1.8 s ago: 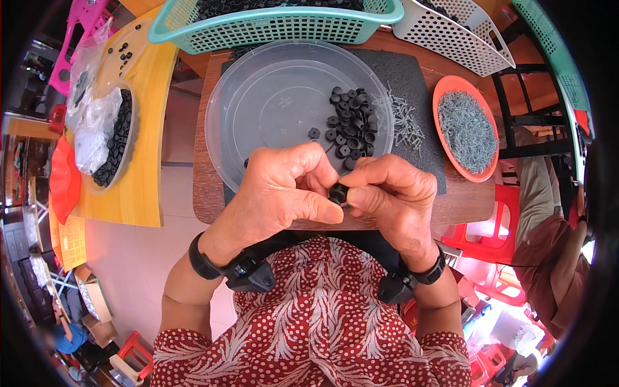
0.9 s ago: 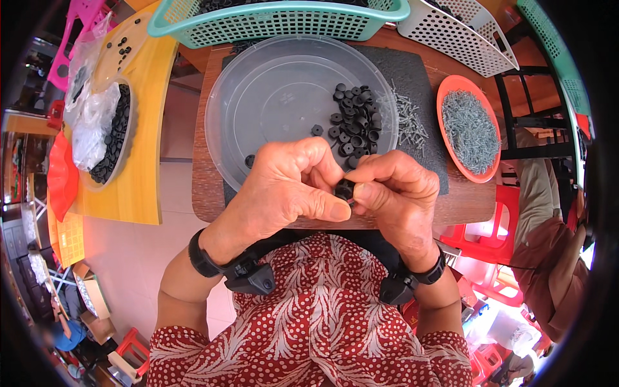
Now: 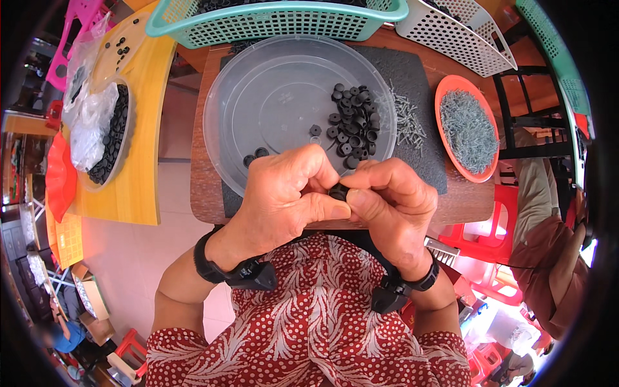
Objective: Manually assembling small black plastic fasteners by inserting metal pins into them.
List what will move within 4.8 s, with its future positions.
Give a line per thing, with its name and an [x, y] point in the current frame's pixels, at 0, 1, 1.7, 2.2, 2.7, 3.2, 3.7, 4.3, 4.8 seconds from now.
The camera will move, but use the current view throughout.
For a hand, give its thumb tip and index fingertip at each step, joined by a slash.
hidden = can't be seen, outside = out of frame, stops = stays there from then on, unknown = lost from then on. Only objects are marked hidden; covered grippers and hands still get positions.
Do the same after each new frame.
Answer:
small black plastic disc: [314, 131] hidden [338, 161] [346, 170] [337, 176] [330, 169] [330, 168] [333, 164] [334, 171]
small metal pin: hidden hidden hidden hidden hidden hidden hidden [342, 165] [330, 160]
left hand: [351, 210]/[323, 190] [314, 139]/[316, 123] [340, 172]/[332, 154] [339, 174]/[340, 156] [337, 181]/[329, 168] [328, 178]/[322, 166] [331, 177]/[325, 162] [328, 168]/[330, 152] [331, 179]/[330, 158]
right hand: [349, 194]/[350, 188] [471, 32]/[466, 33] [372, 148]/[369, 134] [359, 167]/[359, 155] [381, 147]/[385, 137] [396, 85]/[398, 86] [399, 88]/[399, 88] [361, 170]/[358, 155] [356, 176]/[357, 164]

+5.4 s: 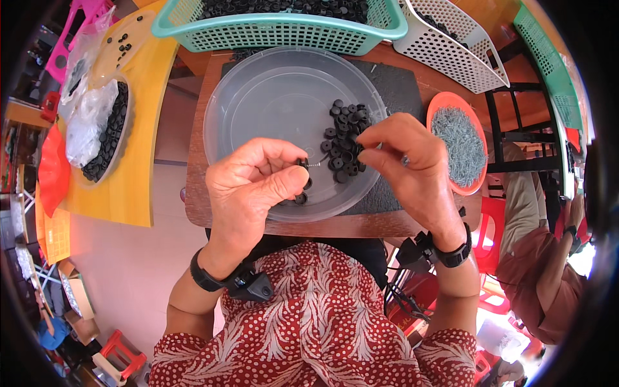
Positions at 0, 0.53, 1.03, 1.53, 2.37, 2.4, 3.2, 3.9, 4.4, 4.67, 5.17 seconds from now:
small black plastic disc: [303, 164] [302, 165] [301, 167] [317, 175] [323, 184] [323, 184] [329, 189] [332, 191] [332, 196] [336, 194] [337, 195]
small metal pin: [313, 164] [313, 166] [313, 167] [327, 174] [334, 181] [334, 181] hidden hidden hidden hidden hidden
black plastic cap: hidden hidden [330, 167] [331, 181] [339, 181] [339, 181] [336, 185] [339, 189] [338, 194] stops
right hand: [370, 154]/[372, 138] [355, 182]/[352, 179] [340, 176]/[338, 164] [333, 194]/[333, 166] [341, 194]/[341, 163] [341, 194]/[341, 163] [347, 193]/[346, 170] [347, 195]/[350, 178] [345, 200]/[349, 186] stops

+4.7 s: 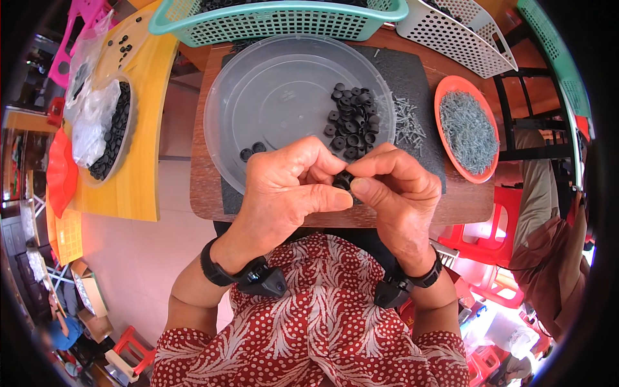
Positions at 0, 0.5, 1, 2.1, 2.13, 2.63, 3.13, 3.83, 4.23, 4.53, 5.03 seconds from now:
small black plastic disc: [339, 181] [341, 182] [339, 183] [325, 175] [328, 175] hidden hidden hidden hidden hidden hidden
black plastic cap: [345, 179] [347, 180] [345, 182] [332, 175] [335, 175] hidden hidden hidden hidden hidden hidden
left hand: [348, 198]/[339, 172] [349, 199]/[340, 174] [352, 201]/[335, 173] [344, 189]/[325, 166] [346, 189]/[326, 166] [339, 184]/[334, 151] [308, 148]/[309, 136] [327, 171]/[325, 163] [327, 168]/[324, 159] [319, 165]/[314, 153] [301, 163]/[312, 152]
right hand: [352, 187]/[356, 172] [353, 186]/[356, 173] [353, 186]/[357, 175] [361, 186]/[360, 162] [357, 188]/[356, 163] [365, 155]/[366, 129] [464, 1]/[469, 5] [388, 60]/[380, 47] [387, 58]/[378, 53] [385, 56]/[378, 51] [401, 59]/[401, 49]

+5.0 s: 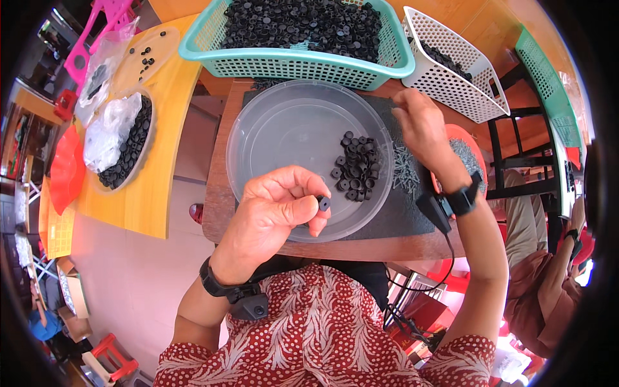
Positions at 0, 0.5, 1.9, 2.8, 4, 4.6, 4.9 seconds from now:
small black plastic disc: [323, 203] [333, 215] [333, 214] [311, 196] [311, 198] stops
small metal pin: hidden [342, 219] hidden [320, 195] [319, 197] [323, 197] [325, 199]
left hand: [314, 203]/[323, 194] [329, 217]/[335, 200] [331, 216]/[333, 201] [310, 201]/[308, 187] [312, 201]/[311, 189] stops
right hand: [401, 110]/[402, 100] [353, 218]/[352, 192] [348, 217]/[350, 214] [363, 170]/[356, 156] [362, 198]/[364, 188] [337, 218]/[341, 197] [334, 221]/[334, 200]

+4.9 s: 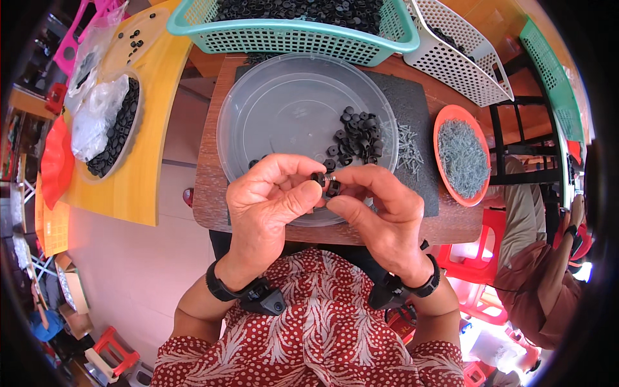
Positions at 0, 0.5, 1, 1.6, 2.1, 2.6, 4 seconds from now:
small black plastic disc: [318, 180] [324, 183] [336, 186] [340, 192] [339, 194] [341, 198] [344, 202]
black plastic cap: [334, 189] [341, 189] [355, 187] [352, 190] [348, 192] [347, 195] [350, 201]
left hand: [318, 184]/[317, 167] [321, 189]/[321, 170] [337, 199]/[331, 177] [346, 203]/[335, 182] [343, 205]/[337, 184] [345, 214]/[341, 183] [359, 215]/[338, 199]
right hand: [338, 204]/[339, 180] [345, 200]/[345, 179] [365, 192]/[356, 168] [361, 193]/[355, 171] [357, 199]/[357, 178] [355, 203]/[356, 186] [356, 206]/[357, 196]

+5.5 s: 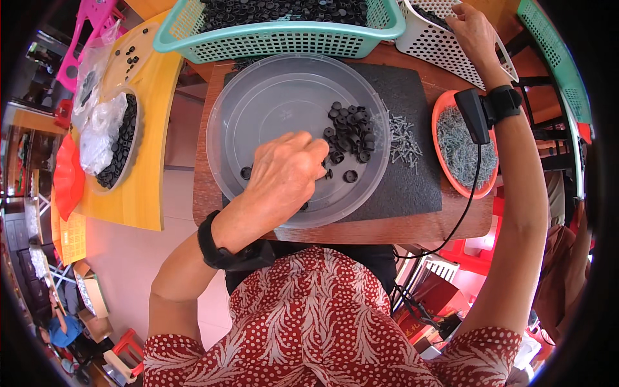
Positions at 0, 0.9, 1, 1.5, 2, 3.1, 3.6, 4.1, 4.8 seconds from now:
small black plastic disc: hidden [322, 186] [322, 187] [328, 195] [318, 198] stops
small metal pin: hidden hidden hidden hidden hidden hidden [395, 160] [396, 171] [401, 173]
left hand: [316, 171]/[316, 156] [316, 193]/[316, 172] [319, 194]/[320, 172] [319, 205]/[318, 179] [314, 202]/[319, 184] [322, 196]/[318, 185] stops
right hand: [458, 19]/[461, 15] [335, 188]/[335, 175] [334, 189]/[333, 179] [337, 195]/[335, 183] [329, 200]/[330, 194] [398, 160]/[401, 152] [402, 171]/[407, 159] [405, 182]/[410, 178] [416, 181]/[415, 177]

